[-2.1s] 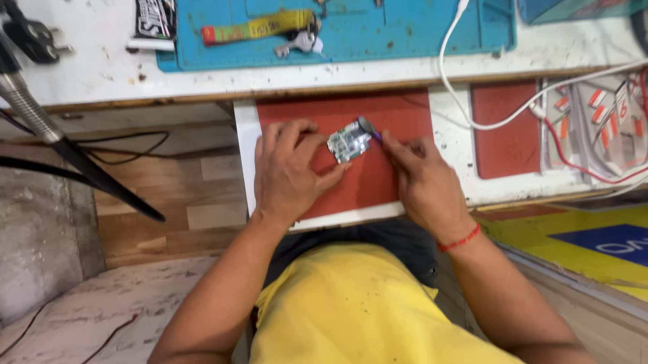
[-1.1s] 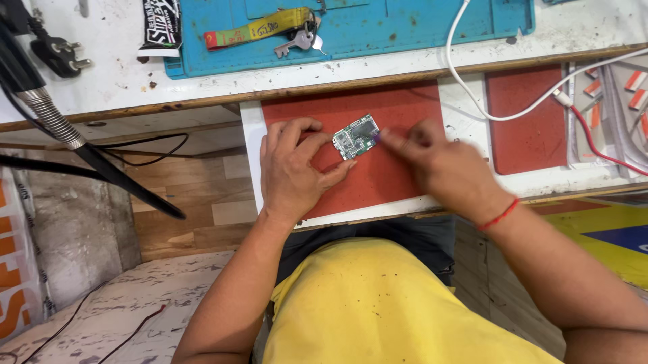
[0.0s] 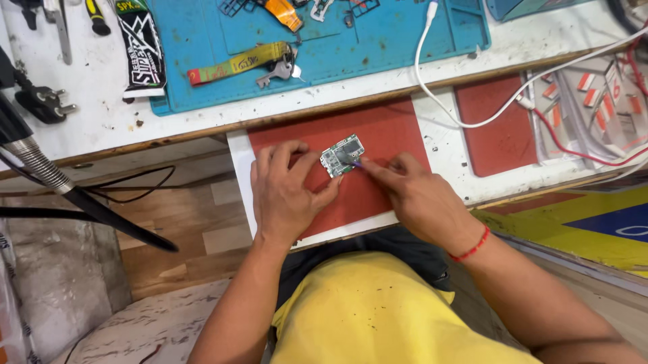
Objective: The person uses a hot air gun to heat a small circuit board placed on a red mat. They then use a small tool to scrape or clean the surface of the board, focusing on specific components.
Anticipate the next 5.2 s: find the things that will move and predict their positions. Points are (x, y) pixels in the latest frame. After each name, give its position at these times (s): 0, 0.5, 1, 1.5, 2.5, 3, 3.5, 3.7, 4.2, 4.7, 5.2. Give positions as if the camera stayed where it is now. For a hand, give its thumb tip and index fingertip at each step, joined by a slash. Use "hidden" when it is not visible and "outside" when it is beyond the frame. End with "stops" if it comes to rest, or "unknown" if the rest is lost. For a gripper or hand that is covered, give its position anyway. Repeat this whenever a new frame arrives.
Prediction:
small green circuit board: (342, 156) (344, 153) (343, 152) (348, 146) (314, 167) (314, 167) (314, 167) (314, 167) (314, 167) (354, 143) (353, 144)
purple-handled cleaning brush: (357, 164) (342, 172) (341, 168) (345, 162) hidden hidden hidden hidden hidden (356, 159) (368, 132)
left hand: (336, 181)/(318, 156) (336, 181)/(321, 155) (334, 180)/(319, 150) (339, 173)/(323, 144) (387, 264)/(403, 210) (450, 211)/(463, 161) (461, 209)/(465, 174) (473, 198)/(475, 172) (467, 247)/(462, 218) (355, 168)/(334, 137) (353, 170)/(331, 146)
right hand: (389, 187)/(363, 159) (379, 199)/(351, 171) (373, 197)/(344, 169) (382, 188)/(353, 165) (393, 187)/(377, 158) (415, 156)/(396, 130) (409, 163)/(390, 138) (405, 174)/(387, 153) (446, 183)/(427, 159) (396, 190)/(364, 159) (407, 164)/(379, 133)

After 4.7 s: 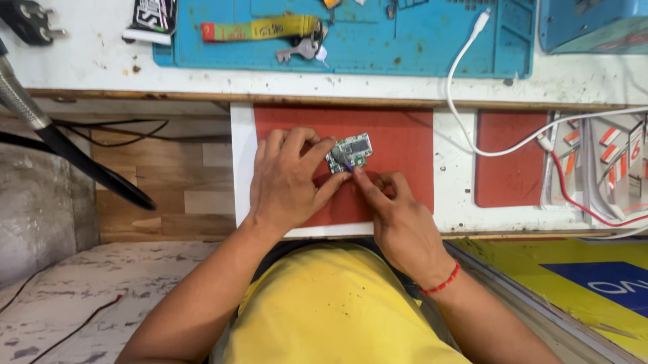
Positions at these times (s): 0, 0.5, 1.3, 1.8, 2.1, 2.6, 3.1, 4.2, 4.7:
purple-handled cleaning brush: (348, 166) (368, 142) (347, 145) (381, 146) (369, 150) (355, 160) (365, 143) (354, 168) (357, 167)
left hand: (345, 175)/(332, 139) (343, 177)/(327, 148) (338, 182)/(327, 149) (339, 180)/(322, 151) (339, 180)/(319, 153) (339, 180)/(319, 153) (339, 181)/(318, 154) (341, 182)/(324, 148) (344, 182)/(327, 150)
right hand: (380, 206)/(356, 169) (398, 183)/(377, 145) (383, 188)/(358, 150) (401, 182)/(388, 148) (394, 191)/(374, 150) (387, 201)/(362, 163) (393, 186)/(375, 148) (386, 205)/(362, 170) (386, 201)/(364, 168)

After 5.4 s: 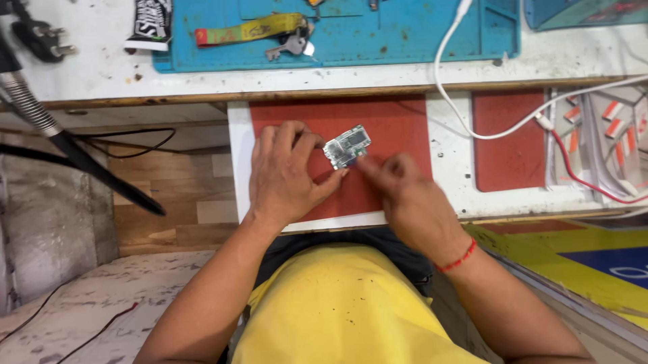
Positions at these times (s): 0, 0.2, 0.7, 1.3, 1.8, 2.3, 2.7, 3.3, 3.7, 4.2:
purple-handled cleaning brush: (357, 159) (347, 165) (352, 166) (365, 160) (359, 138) (367, 131) (356, 138) (344, 164) stops
right hand: (390, 192)/(361, 159) (389, 199)/(358, 165) (388, 197)/(362, 163) (390, 192)/(371, 159) (390, 172)/(369, 139) (387, 161)/(373, 130) (385, 169)/(362, 133) (387, 184)/(353, 156) (375, 188)/(339, 158) (383, 195)/(345, 163)

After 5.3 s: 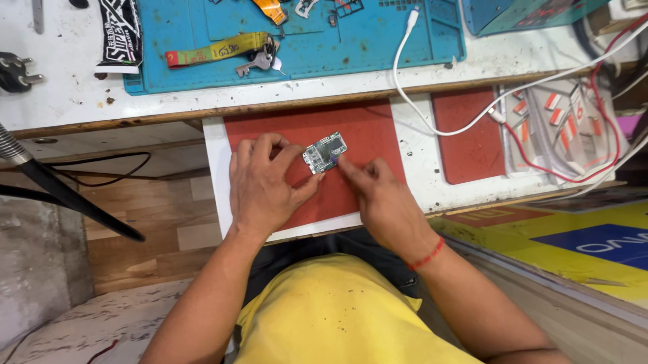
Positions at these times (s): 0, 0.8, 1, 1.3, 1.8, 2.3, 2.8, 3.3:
purple-handled cleaning brush: (335, 159) (348, 137) (347, 137) (343, 153) (346, 151) (321, 166) (331, 162) (340, 145)
right hand: (360, 188)/(338, 155) (368, 165)/(354, 135) (367, 164)/(353, 138) (367, 180)/(343, 145) (375, 177)/(351, 146) (362, 190)/(331, 165) (364, 177)/(330, 154) (371, 168)/(348, 142)

